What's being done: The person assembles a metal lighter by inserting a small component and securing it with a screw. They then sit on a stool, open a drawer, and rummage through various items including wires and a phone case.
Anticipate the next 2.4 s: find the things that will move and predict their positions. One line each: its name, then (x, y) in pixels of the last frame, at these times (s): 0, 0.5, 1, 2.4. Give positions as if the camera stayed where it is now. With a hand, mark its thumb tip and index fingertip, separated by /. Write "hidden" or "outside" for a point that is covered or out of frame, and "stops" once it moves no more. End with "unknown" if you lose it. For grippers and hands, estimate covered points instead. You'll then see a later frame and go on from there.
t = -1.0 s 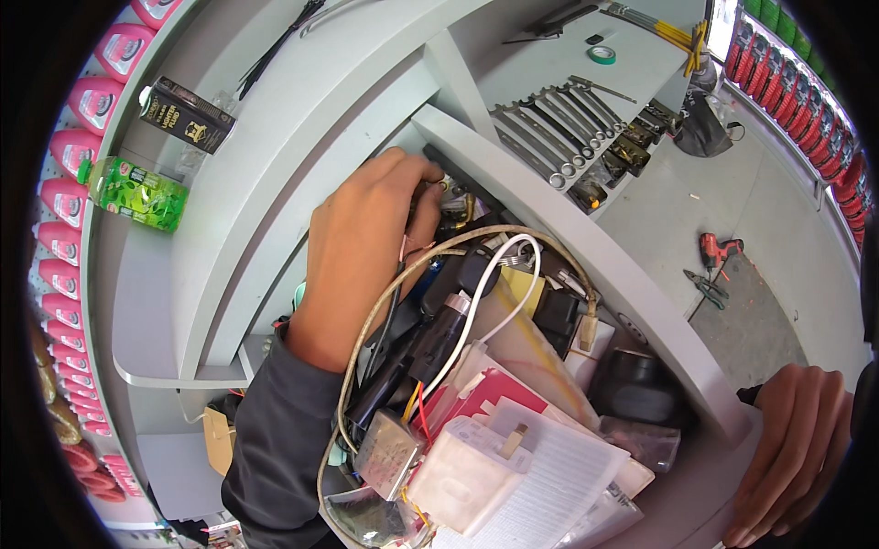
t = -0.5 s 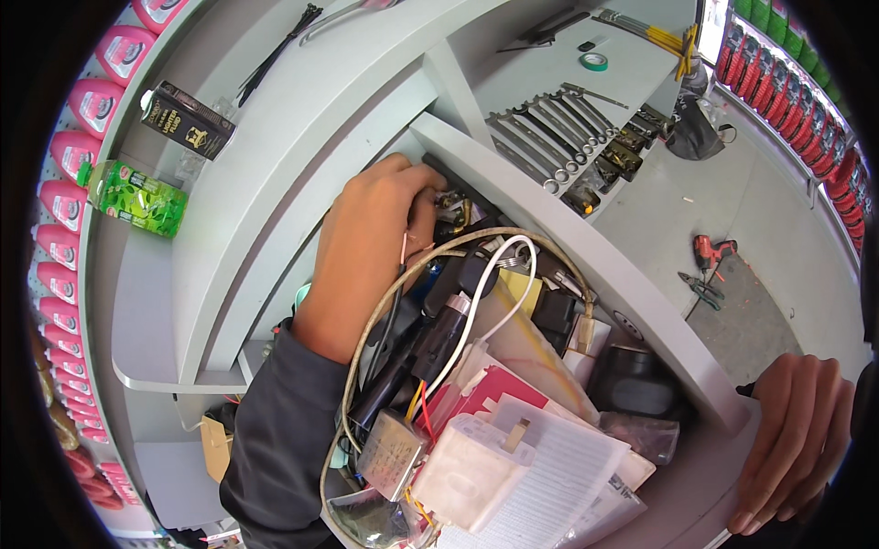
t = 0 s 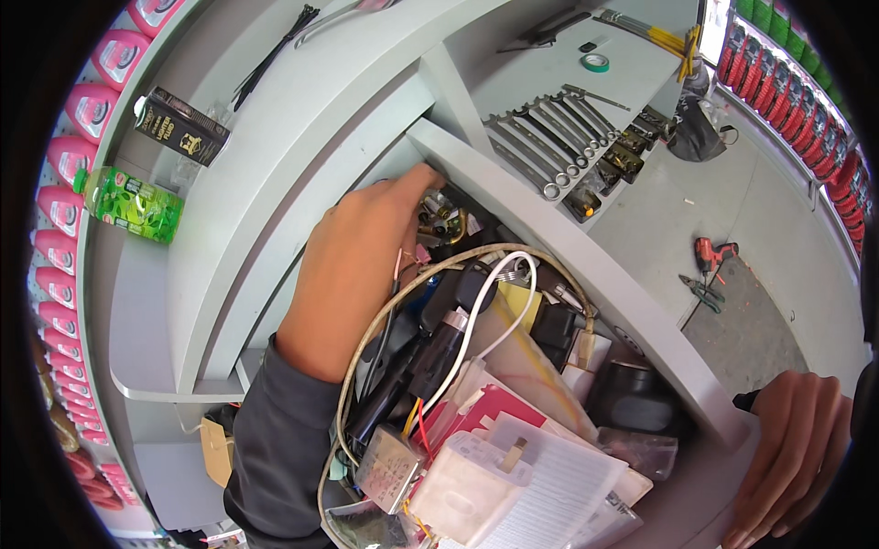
white power adapter: (466, 490) (466, 490) (466, 490) (395, 397)
left hand: (419, 235)/(429, 193) (427, 238)/(432, 200) (418, 235)/(429, 204) outside/(586, 493)

